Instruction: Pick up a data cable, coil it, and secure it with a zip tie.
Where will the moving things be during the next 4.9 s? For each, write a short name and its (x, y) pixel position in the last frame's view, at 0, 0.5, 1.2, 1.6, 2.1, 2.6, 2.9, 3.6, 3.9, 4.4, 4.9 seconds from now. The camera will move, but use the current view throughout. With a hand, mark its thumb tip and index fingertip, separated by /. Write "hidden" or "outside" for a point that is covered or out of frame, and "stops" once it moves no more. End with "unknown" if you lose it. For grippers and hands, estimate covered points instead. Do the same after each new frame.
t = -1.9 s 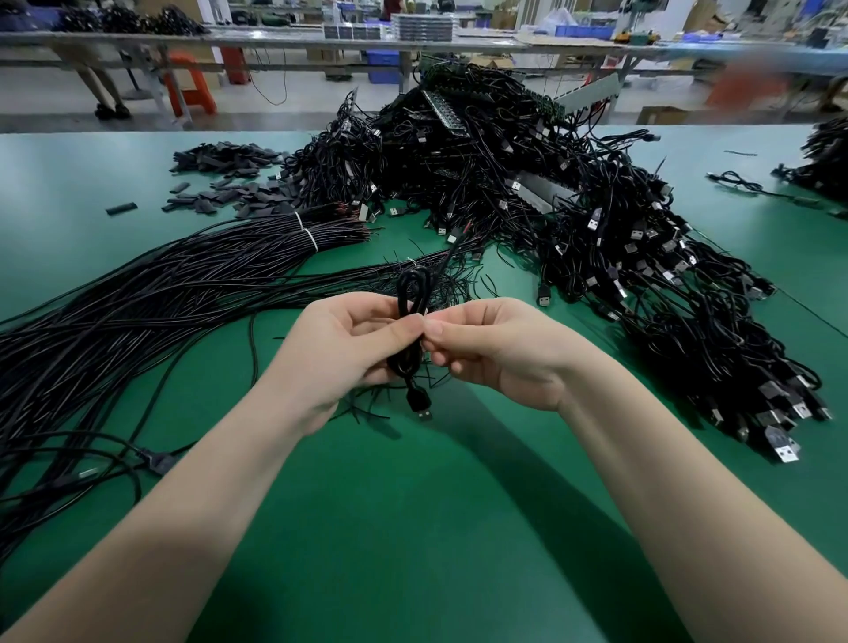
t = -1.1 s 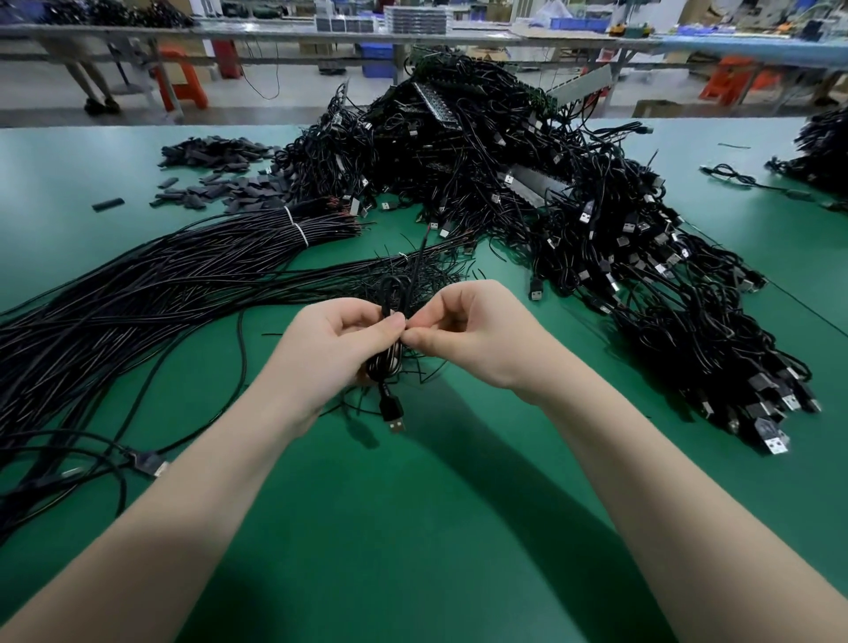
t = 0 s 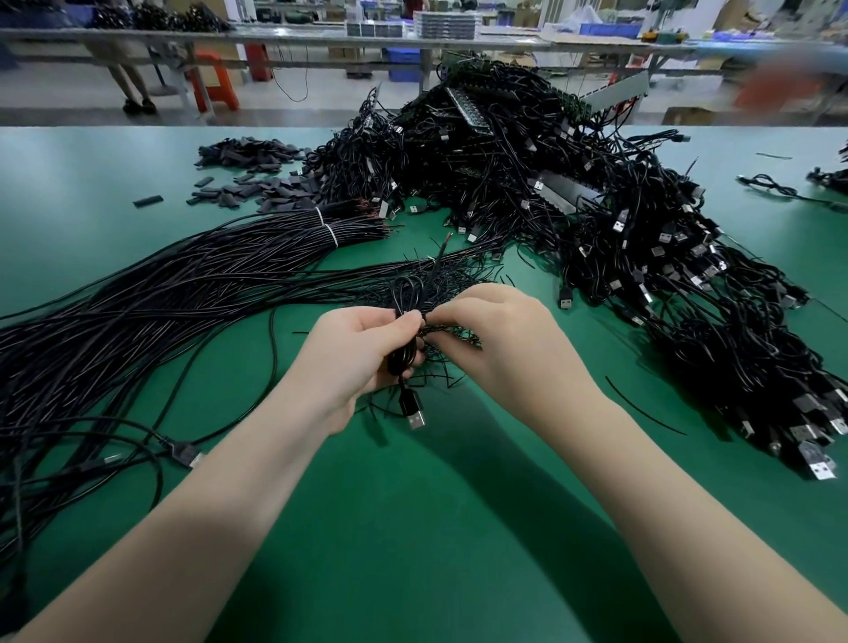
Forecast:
black USB cable: (404, 342) (406, 340) (408, 325) (422, 309) (403, 333) (423, 308) (424, 306) (422, 302) (424, 306) (420, 288) (427, 294)
black twist tie: (427, 325) (425, 326) (430, 311) (435, 301) (436, 299) (437, 298) (444, 295) (434, 297) (440, 290) (431, 280) (442, 287)
left hand: (421, 315)/(429, 333) (421, 314)/(426, 330) (420, 299)/(426, 314) (430, 292)/(440, 287) (433, 313)/(429, 323) (436, 286)/(445, 284) (433, 286)/(445, 281) (428, 281)/(426, 285) (437, 281)/(433, 290) (425, 266)/(422, 265) (436, 276)/(435, 269)
right hand: (435, 334)/(432, 322) (442, 335)/(443, 332) (424, 321)/(427, 335) (435, 309)/(430, 316) (454, 295)/(438, 300) (432, 308)/(431, 315) (431, 305)/(442, 309) (436, 291)/(435, 309) (439, 295)/(445, 306) (433, 275)/(428, 304) (426, 295)/(432, 304)

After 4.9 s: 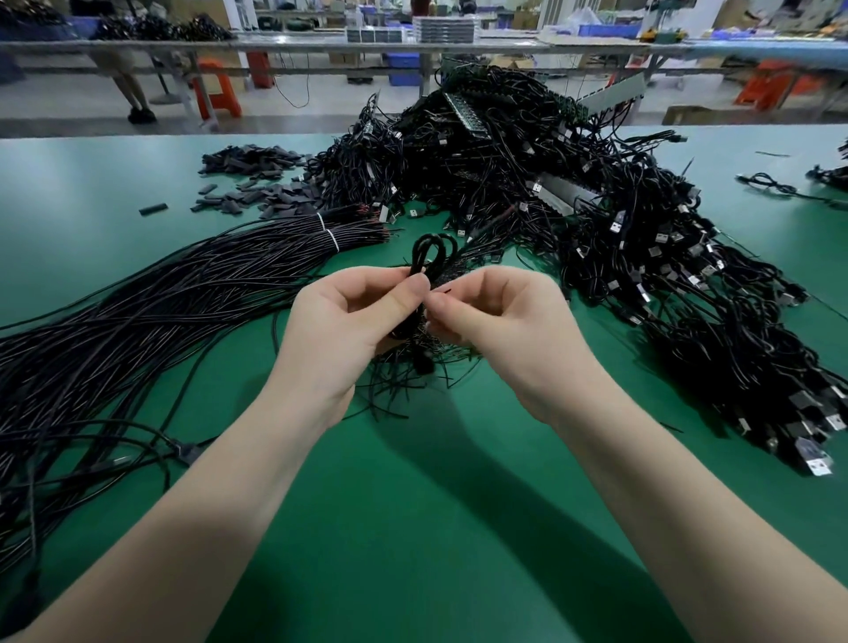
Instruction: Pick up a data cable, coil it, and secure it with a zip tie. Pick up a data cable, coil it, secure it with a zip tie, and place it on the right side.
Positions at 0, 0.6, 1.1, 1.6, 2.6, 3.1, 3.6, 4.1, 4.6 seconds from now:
black USB cable: (424, 297) (411, 291) (417, 316) (418, 318) (435, 331) (759, 243) hidden hidden hidden
black twist tie: (439, 290) (418, 284) (425, 301) hidden hidden hidden hidden hidden hidden
left hand: (432, 279)/(431, 273) (411, 266)/(423, 264) (421, 277)/(420, 273) (422, 282)/(449, 297) (437, 314)/(451, 309) (414, 358)/(433, 323) (379, 354)/(396, 319) (381, 361)/(412, 355) (375, 363)/(407, 360)
right hand: (424, 298)/(429, 307) (414, 289)/(420, 284) (435, 296)/(441, 302) (432, 299)/(433, 302) (434, 314)/(409, 298) (773, 238)/(773, 250) (575, 285)/(599, 237) (412, 273)/(415, 258) (381, 263)/(374, 256)

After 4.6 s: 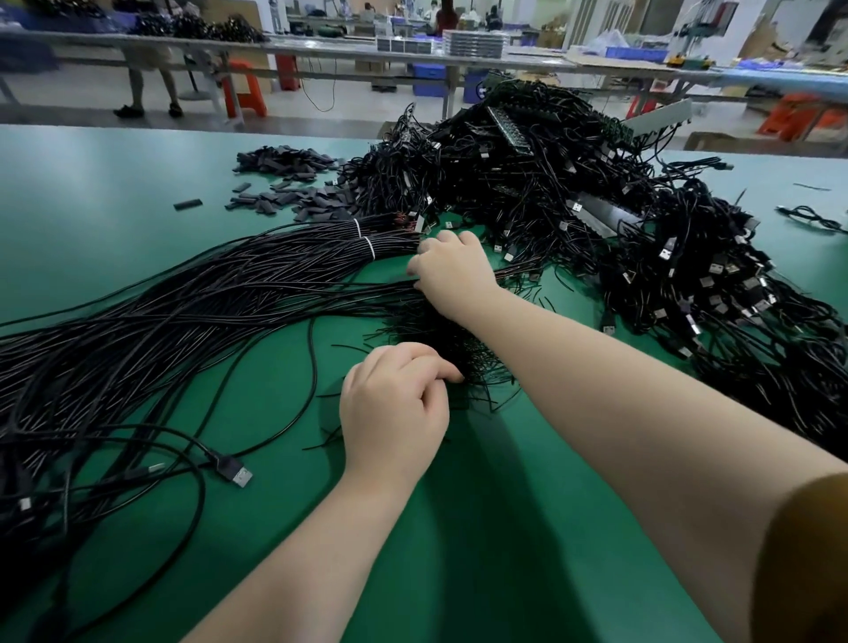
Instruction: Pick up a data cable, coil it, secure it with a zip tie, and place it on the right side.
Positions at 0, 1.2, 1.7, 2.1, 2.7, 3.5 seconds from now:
black USB cable: hidden (225, 250) (261, 240) hidden hidden (511, 364)
left hand: (420, 382)/(453, 381) (433, 381)/(462, 382) (414, 365)/(436, 335) unknown
right hand: (421, 275)/(412, 267) (401, 103)/(400, 102) (387, 171)/(387, 169) unknown

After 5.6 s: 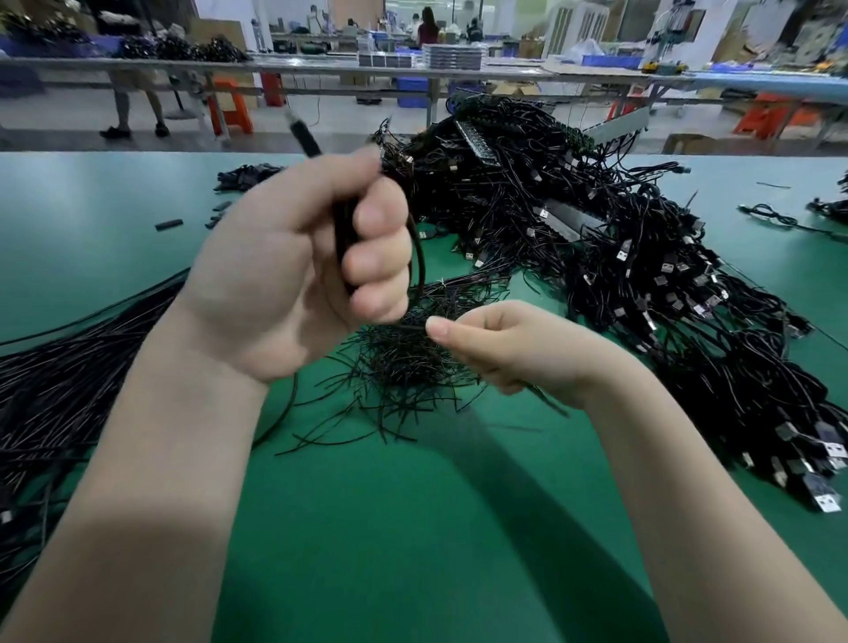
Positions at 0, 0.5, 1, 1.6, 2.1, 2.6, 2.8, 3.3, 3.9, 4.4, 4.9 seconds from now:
black USB cable: (378, 252) (390, 242) (416, 260) (438, 277) (438, 245) (462, 349) (471, 354) (475, 321) (448, 291) (363, 220) (402, 231)
left hand: (399, 169)/(375, 241) (374, 161)/(455, 194) (428, 192)/(439, 233) (436, 203)/(463, 262) (454, 218)/(477, 227) (480, 371)/(506, 312) (498, 369)/(489, 338) (476, 310)/(459, 327) (437, 296)/(442, 330) (358, 211)/(380, 235) (391, 235)/(407, 261)
right hand: (417, 327)/(484, 357) (424, 278)/(402, 326) (406, 294)/(407, 308) (385, 298)/(421, 282) (427, 254)/(421, 294) (460, 362)/(489, 387) (474, 357)/(504, 390) (455, 275)/(496, 355) (470, 232)/(456, 281) (445, 358)/(446, 353) (482, 283)/(473, 287)

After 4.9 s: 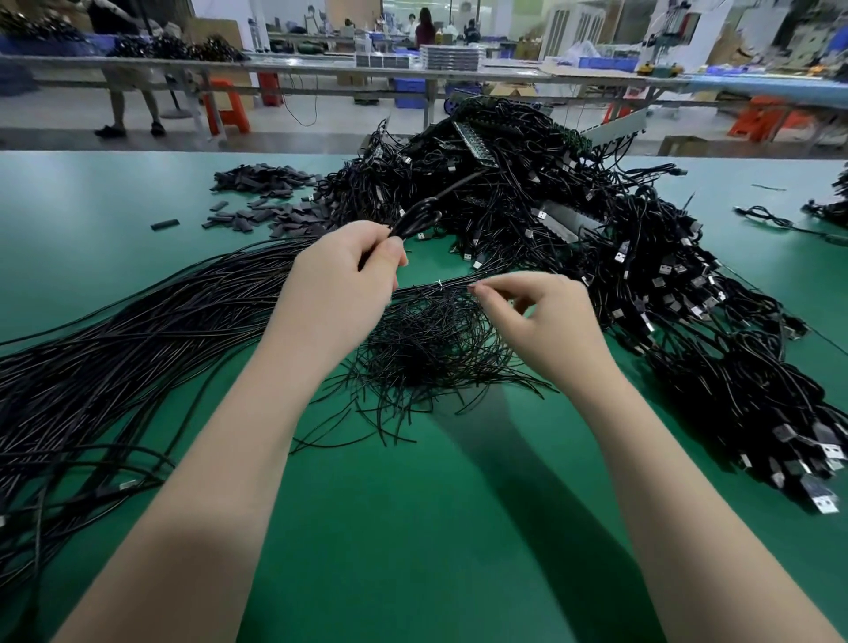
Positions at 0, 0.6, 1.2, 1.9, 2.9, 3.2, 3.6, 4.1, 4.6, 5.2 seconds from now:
black USB cable: (401, 232) (442, 264) (464, 307) (455, 226) (455, 238) (459, 250) (463, 266) (472, 252) (475, 275) (484, 299)
black twist tie: (466, 285) (457, 271) (461, 292) (465, 231) (483, 229) (485, 226) (482, 252) (493, 251) (488, 264) (497, 295)
left hand: (390, 237)/(407, 263) (445, 269)/(452, 302) (457, 301)/(453, 316) (453, 227)/(479, 254) (458, 232)/(484, 235) (462, 223)/(498, 256) (478, 266)/(480, 266) (483, 251)/(484, 258) (480, 262)/(500, 283) (505, 290)/(508, 309)
right hand: (481, 285)/(472, 288) (467, 260)/(457, 270) (463, 281)/(470, 294) (477, 225)/(475, 239) (467, 237)/(464, 238) (474, 231)/(476, 236) (470, 256)/(474, 254) (475, 257)/(476, 263) (492, 268)/(492, 273) (542, 271)/(519, 273)

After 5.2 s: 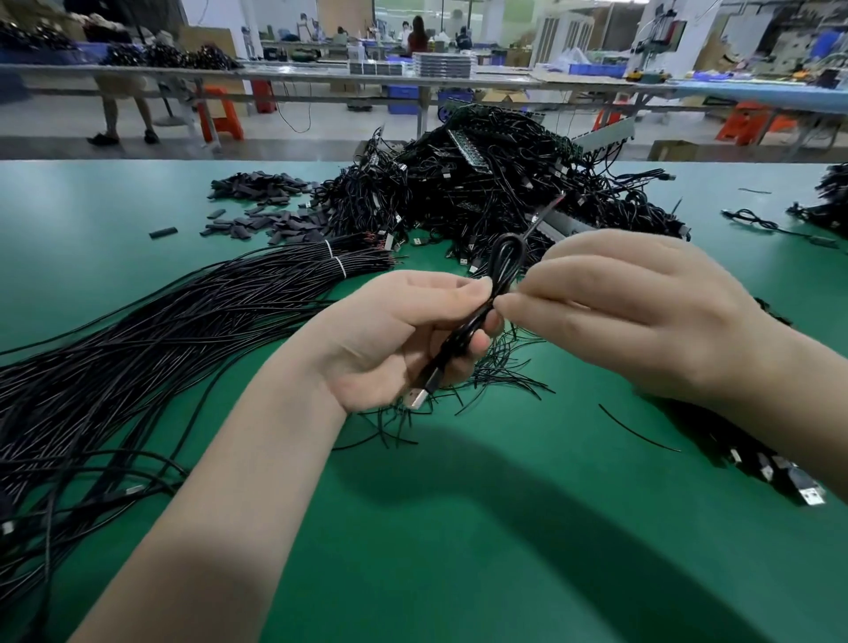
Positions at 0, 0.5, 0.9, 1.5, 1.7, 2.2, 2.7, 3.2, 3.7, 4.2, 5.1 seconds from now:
black USB cable: (482, 302) (498, 277) (480, 293) (488, 273) (480, 286) (474, 263) (464, 257) (480, 283) (476, 286) (487, 281) (576, 304)
black twist tie: (494, 298) (520, 281) (500, 281) (511, 267) (494, 274) (489, 264) (487, 261) (495, 267) (499, 268) (504, 269) hidden
left hand: (501, 294)/(505, 312) (492, 277)/(515, 265) (491, 280)/(500, 301) (483, 269)/(495, 262) (485, 277)/(499, 297) (469, 258)/(485, 251) (464, 252)/(483, 264) (481, 273)/(488, 273) (526, 257)/(489, 307) (492, 269)/(518, 295) (507, 319)/(519, 277)
right hand: (536, 276)/(514, 277) (519, 302)/(504, 299) (532, 274)/(523, 289) (501, 289)/(500, 288) (522, 267)/(514, 280) (502, 276)/(480, 283) (505, 265)/(494, 255) (491, 278)/(492, 273) (506, 274)/(494, 278) (497, 282)/(524, 262) (556, 299)/(550, 317)

